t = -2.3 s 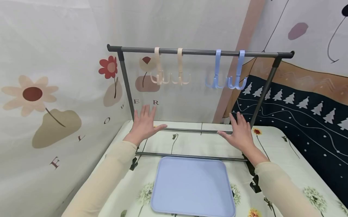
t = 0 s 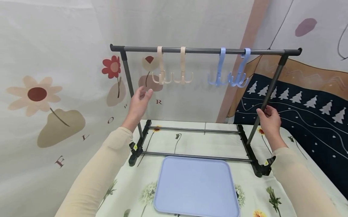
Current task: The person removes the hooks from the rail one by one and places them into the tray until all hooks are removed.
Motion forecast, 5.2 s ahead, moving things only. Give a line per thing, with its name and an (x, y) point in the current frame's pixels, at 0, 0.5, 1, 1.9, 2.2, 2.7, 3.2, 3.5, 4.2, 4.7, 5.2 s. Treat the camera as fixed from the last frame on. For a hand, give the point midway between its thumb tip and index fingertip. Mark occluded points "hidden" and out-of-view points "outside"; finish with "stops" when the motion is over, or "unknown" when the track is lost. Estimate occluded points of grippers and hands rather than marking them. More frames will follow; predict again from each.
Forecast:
beige plastic multi-prong hook: (162, 68) (162, 68) (162, 68) (162, 68) (162, 68) (162, 67) (162, 66) (159, 60) (158, 55) (158, 67) (167, 89)
left hand: (142, 88) (142, 77) (144, 70) (153, 60) (155, 61) (157, 62) (158, 63) (156, 59) (155, 53) (154, 65) (163, 88)
right hand: (260, 107) (259, 110) (258, 111) stops

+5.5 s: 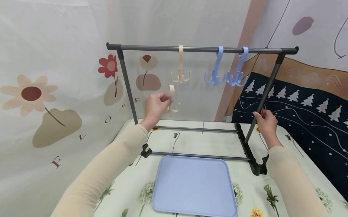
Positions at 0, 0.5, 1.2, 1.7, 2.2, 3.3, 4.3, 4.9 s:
beige plastic multi-prong hook: (171, 100) (183, 123) (196, 144) (202, 155) (203, 158) (202, 163) stops
left hand: (166, 100) (179, 123) (192, 143) (198, 153) (200, 156) (195, 154) (181, 115) (167, 89)

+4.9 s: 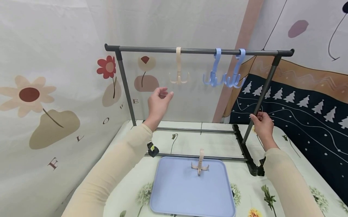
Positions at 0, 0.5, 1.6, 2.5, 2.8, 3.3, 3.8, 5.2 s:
beige plastic multi-prong hook: (179, 68) (179, 68) (179, 68) (179, 67) (179, 65) (176, 57) (176, 55) (173, 119)
left hand: (166, 90) (166, 73) (174, 61) (176, 63) (175, 62) (172, 55) (173, 53) (168, 118)

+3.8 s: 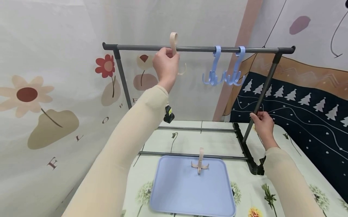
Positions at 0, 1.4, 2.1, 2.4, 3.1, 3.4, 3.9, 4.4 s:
beige plastic multi-prong hook: (175, 54) (173, 118) (174, 140) (176, 148) (178, 158) (178, 161) stops
left hand: (171, 51) (167, 117) (169, 137) (172, 144) (174, 154) (174, 156) (171, 156) (164, 146)

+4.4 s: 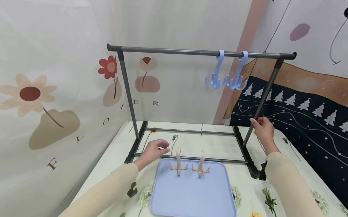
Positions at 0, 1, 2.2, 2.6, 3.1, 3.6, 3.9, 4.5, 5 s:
left hand: (165, 148) (136, 120) (127, 104) stops
right hand: (250, 119) (250, 120) (250, 97) (249, 71) (239, 64) (234, 67) (235, 66) (237, 67) (239, 65)

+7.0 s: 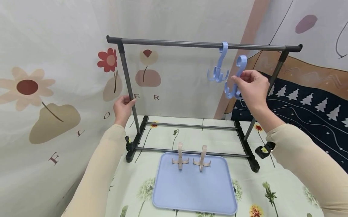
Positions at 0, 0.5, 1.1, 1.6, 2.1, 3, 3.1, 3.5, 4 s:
blue plastic multi-prong hook: (238, 78) (218, 99) (199, 133) (188, 160) (184, 175) (182, 180) stops
right hand: (232, 75) (212, 98) (192, 133) (182, 159) (177, 173) (175, 178) (175, 177) (179, 173) (185, 156)

